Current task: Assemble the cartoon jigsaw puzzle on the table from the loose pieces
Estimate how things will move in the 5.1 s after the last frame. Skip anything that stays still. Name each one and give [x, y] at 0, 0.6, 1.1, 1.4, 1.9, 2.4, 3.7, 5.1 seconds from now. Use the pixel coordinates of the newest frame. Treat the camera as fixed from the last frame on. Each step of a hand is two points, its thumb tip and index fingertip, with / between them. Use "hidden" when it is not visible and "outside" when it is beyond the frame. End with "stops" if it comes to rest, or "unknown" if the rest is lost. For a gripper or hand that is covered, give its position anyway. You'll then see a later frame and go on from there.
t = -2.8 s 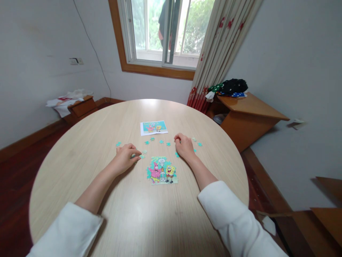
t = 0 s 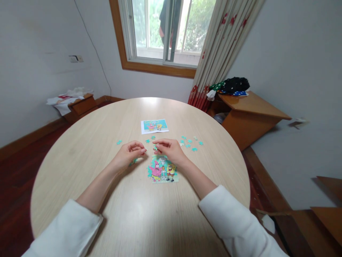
light green puzzle piece: [156, 148] [170, 157] stops
left hand: [148, 151]/[144, 149] [138, 141]/[155, 148] [147, 148]/[160, 160] [148, 148]/[159, 160] [148, 148]/[160, 159] [148, 148]/[159, 159] [148, 149]/[159, 160] [116, 139]/[128, 135]
right hand: [153, 146]/[150, 144] [167, 155]/[170, 152] [167, 156]/[167, 156] [167, 157]/[167, 157] [167, 157]/[166, 158] [169, 156]/[167, 157] [175, 151]/[169, 156] [179, 155]/[170, 160]

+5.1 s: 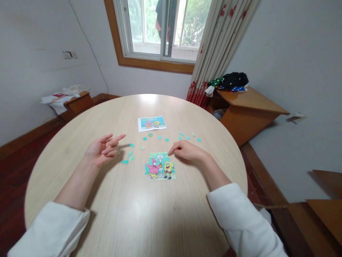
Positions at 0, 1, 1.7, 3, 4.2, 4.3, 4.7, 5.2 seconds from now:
left hand: [112, 138]/[124, 134] [94, 136]/[101, 128] [97, 136]/[101, 129] [104, 138]/[91, 141] stops
right hand: [177, 152]/[168, 158] [177, 154]/[168, 157] [177, 155]/[168, 159] [190, 135]/[184, 137] [204, 132]/[199, 133] [203, 132]/[197, 132] [197, 135]/[190, 134] [188, 139]/[186, 137]

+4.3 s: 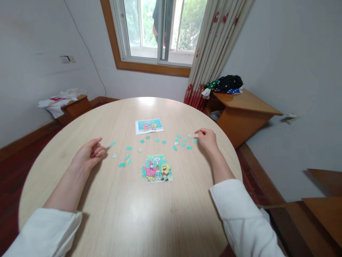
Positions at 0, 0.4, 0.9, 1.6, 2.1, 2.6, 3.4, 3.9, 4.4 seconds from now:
teal and green puzzle piece: [184, 140] [184, 140] [185, 139] [183, 133] [181, 138] [168, 156] [167, 156] stops
right hand: [199, 134]/[193, 134] [194, 136]/[187, 136] [185, 141]/[183, 139] [184, 134]/[184, 134] [179, 135]/[182, 135] [168, 158]/[170, 158] [167, 156]/[168, 157] stops

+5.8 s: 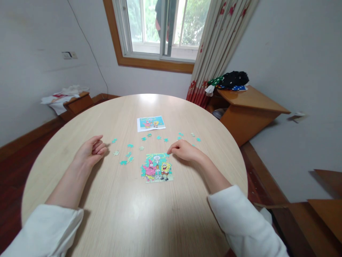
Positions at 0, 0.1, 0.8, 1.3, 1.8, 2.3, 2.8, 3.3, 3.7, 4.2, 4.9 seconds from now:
right hand: [173, 151]/[167, 155] [173, 151]/[167, 155] [173, 152]/[167, 155] [173, 152]/[167, 155] [174, 152]/[167, 155] [173, 152]/[167, 155] [174, 151]/[166, 154] [174, 158]/[168, 164] [176, 143]/[170, 147] [199, 129]/[194, 129] [183, 135]/[182, 135]

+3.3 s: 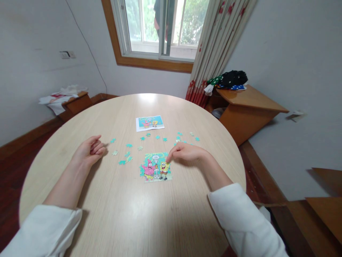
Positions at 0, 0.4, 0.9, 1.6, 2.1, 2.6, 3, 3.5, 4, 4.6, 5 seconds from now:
turquoise puzzle piece: [180, 133] [180, 133] [180, 133] [180, 133] [180, 134] [178, 128] [176, 133] [166, 158] stops
right hand: [173, 157]/[167, 163] [175, 142]/[169, 146] [198, 128]/[193, 128] [182, 135]/[181, 134] [181, 136]/[181, 135] [178, 129]/[178, 128] [176, 132]/[176, 130] [167, 161]/[167, 159] [166, 158]/[167, 159] stops

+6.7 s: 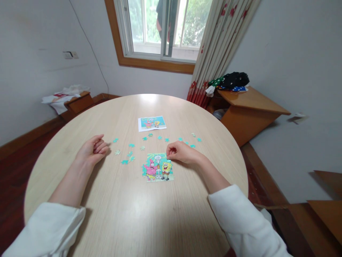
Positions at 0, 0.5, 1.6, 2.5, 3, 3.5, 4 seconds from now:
right hand: [168, 159]/[169, 158] [169, 159]/[170, 159] [176, 154]/[169, 159] [176, 155]/[168, 159] [175, 157]/[168, 163] stops

